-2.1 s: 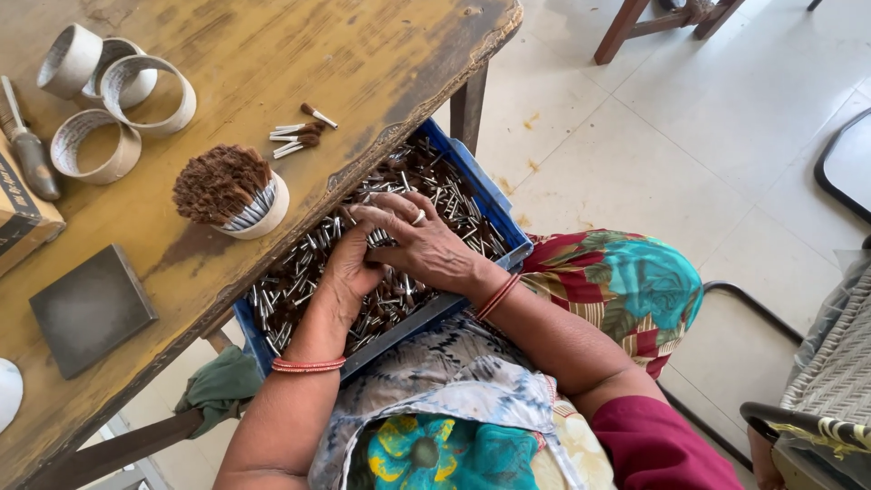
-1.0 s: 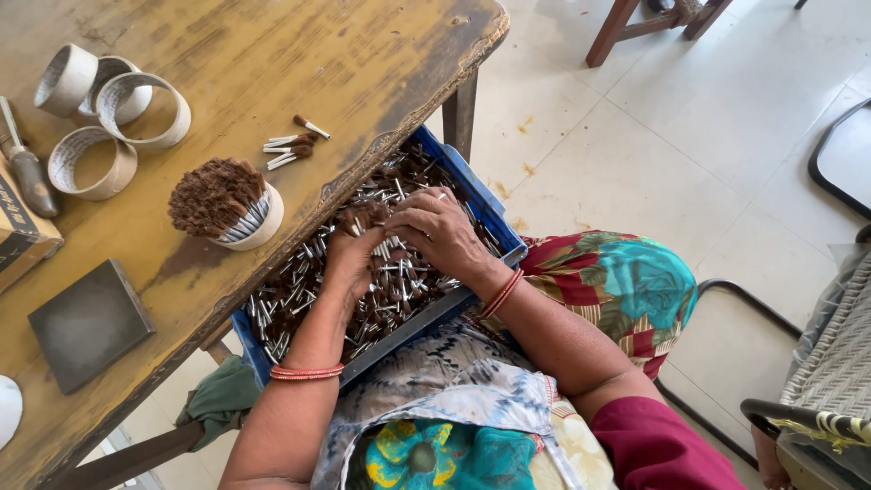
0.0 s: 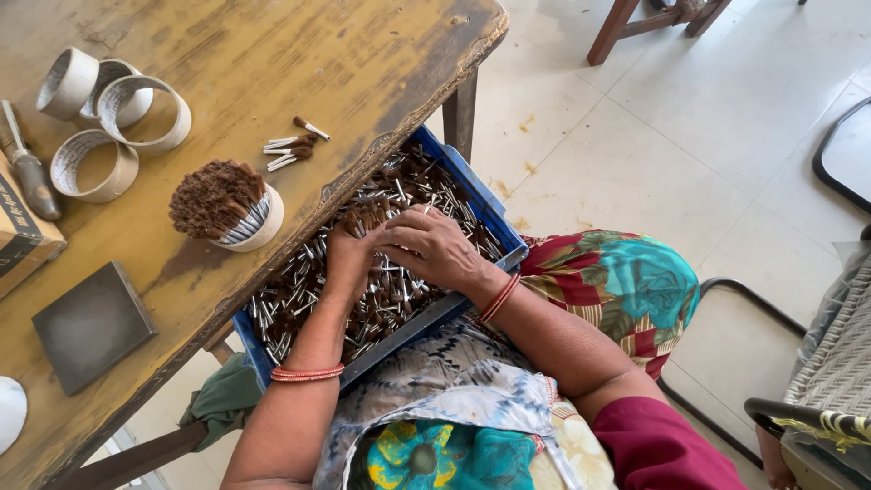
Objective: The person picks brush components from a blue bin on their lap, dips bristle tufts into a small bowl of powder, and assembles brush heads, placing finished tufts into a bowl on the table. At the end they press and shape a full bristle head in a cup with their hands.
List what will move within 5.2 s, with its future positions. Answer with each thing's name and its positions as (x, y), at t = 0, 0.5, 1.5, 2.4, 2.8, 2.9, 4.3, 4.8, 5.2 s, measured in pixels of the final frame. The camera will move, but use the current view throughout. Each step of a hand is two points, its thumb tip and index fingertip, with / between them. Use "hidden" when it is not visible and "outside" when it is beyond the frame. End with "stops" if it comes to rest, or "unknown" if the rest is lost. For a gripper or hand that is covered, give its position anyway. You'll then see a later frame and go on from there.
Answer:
bunch of brush tufts: (367, 220) (371, 226) (372, 232) (382, 252) (386, 227) (390, 225) (378, 239) (401, 241) (386, 233)
left hand: (387, 226)/(384, 222) (386, 219)/(384, 209) (370, 215)/(384, 209) (411, 251)/(406, 223) (407, 240)/(393, 208) (407, 241)/(389, 202) (407, 246)/(403, 224) (417, 253)/(390, 182) (406, 242)/(376, 191)
right hand: (385, 251)/(379, 237) (395, 230)/(394, 213) (389, 269)/(368, 262) (388, 277)/(354, 231) (385, 253)/(373, 204) (388, 241)/(380, 199) (384, 279)/(363, 215) (395, 232)/(391, 219) (395, 246)/(377, 235)

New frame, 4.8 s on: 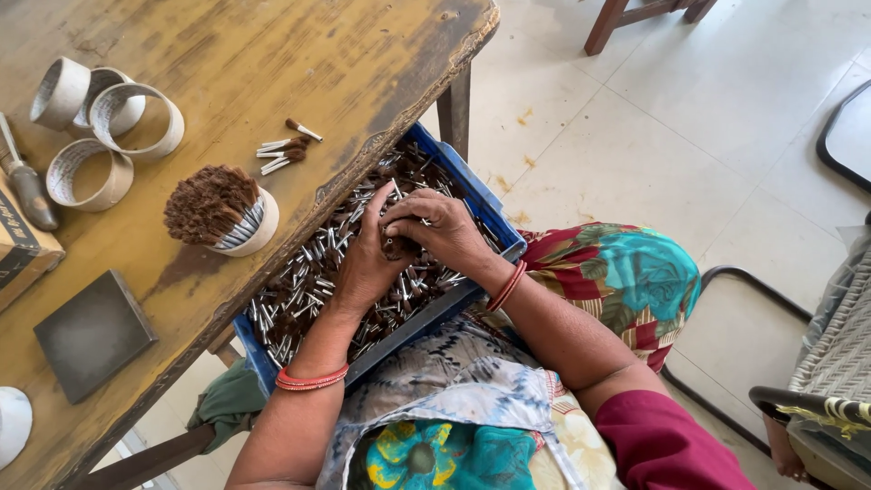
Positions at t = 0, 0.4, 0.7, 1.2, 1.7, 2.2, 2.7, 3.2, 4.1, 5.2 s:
bunch of brush tufts: (397, 241) (383, 233) (396, 246) (380, 228) (404, 243) (363, 225) (369, 239) (379, 238) (372, 234) (360, 232)
left hand: (414, 252)/(385, 182) (403, 241)/(372, 191) (413, 255)/(401, 236) (408, 241)/(396, 209) (420, 263)/(411, 241) (375, 216)/(383, 210) (390, 244)/(393, 224) (394, 247)/(393, 237) (403, 238)/(386, 209) (383, 228)/(382, 210)
right hand: (391, 232)/(387, 220) (391, 247)/(372, 236) (387, 237)/(377, 225) (392, 248)/(375, 235) (399, 220)/(396, 216) (385, 254)/(376, 228) (383, 267)/(370, 238) (404, 270)/(385, 258) (393, 240)/(375, 224) (379, 260)/(375, 229)

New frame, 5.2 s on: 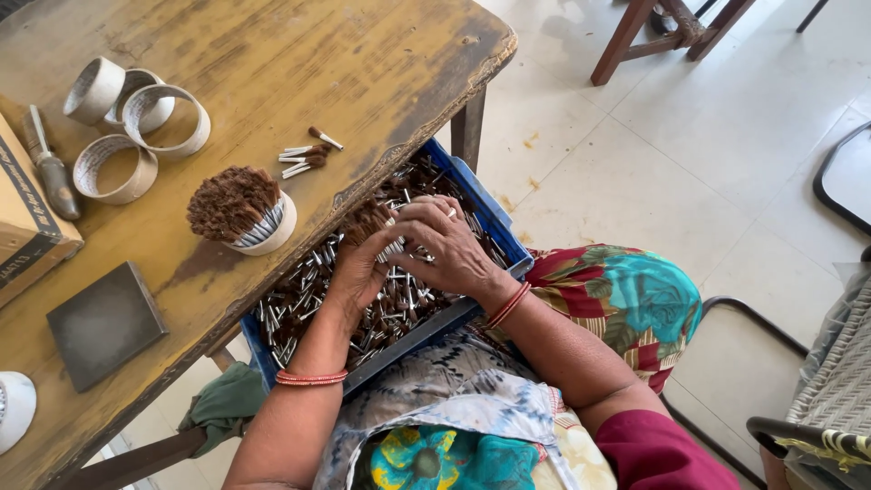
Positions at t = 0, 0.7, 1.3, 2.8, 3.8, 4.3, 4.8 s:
bunch of brush tufts: (374, 231) (387, 252) (370, 249) (63, 170) (69, 175) (137, 179) (95, 173)
left hand: (395, 230)/(394, 212) (420, 260)/(420, 231) (390, 267)/(330, 179) (99, 161)/(108, 149) (98, 161)/(117, 155) (160, 170)/(178, 180) (111, 158)/(137, 164)
right hand: (391, 259)/(391, 228) (399, 286)/(368, 227) (384, 271)/(359, 229) (169, 232)/(131, 174) (108, 167)/(121, 151) (197, 227)/(192, 213) (196, 222)/(178, 212)

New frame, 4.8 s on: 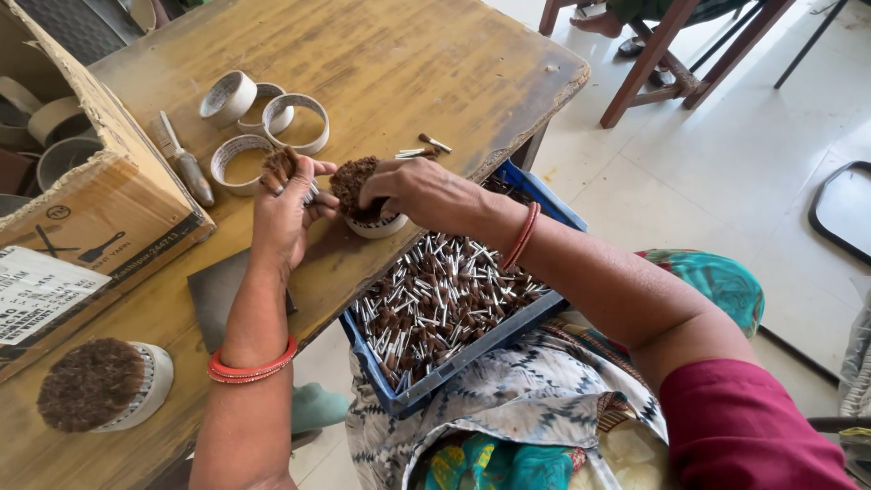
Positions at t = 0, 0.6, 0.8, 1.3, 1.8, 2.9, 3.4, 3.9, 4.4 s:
bunch of brush tufts: (286, 171) (305, 198) (314, 196) (380, 206) (382, 207) hidden hidden hidden hidden
small cluster of brush tufts: (415, 154) (415, 154) (415, 154) (415, 154) (415, 154) (416, 163) (414, 168) (358, 179) hidden
white ring cup packed with bristle tufts: (367, 197) (368, 199) (369, 200) (369, 202) (370, 201) (356, 184) (368, 196) (368, 196) (356, 184)
left hand: (304, 158)/(315, 166) (341, 165)/(287, 121) (359, 183)/(292, 110) (399, 247)/(337, 140) (399, 242)/(341, 140) (386, 217)/(318, 135) (367, 200)/(323, 145) (355, 186)/(345, 175) (383, 223)/(317, 137)
right hand: (378, 212)/(365, 203) (303, 221)/(286, 194) (325, 212)/(310, 199) (382, 211)/(380, 213) (394, 215)/(383, 214) (427, 173)/(419, 138) (423, 175)/(425, 173) (368, 193)/(363, 169) (406, 194)/(403, 195)

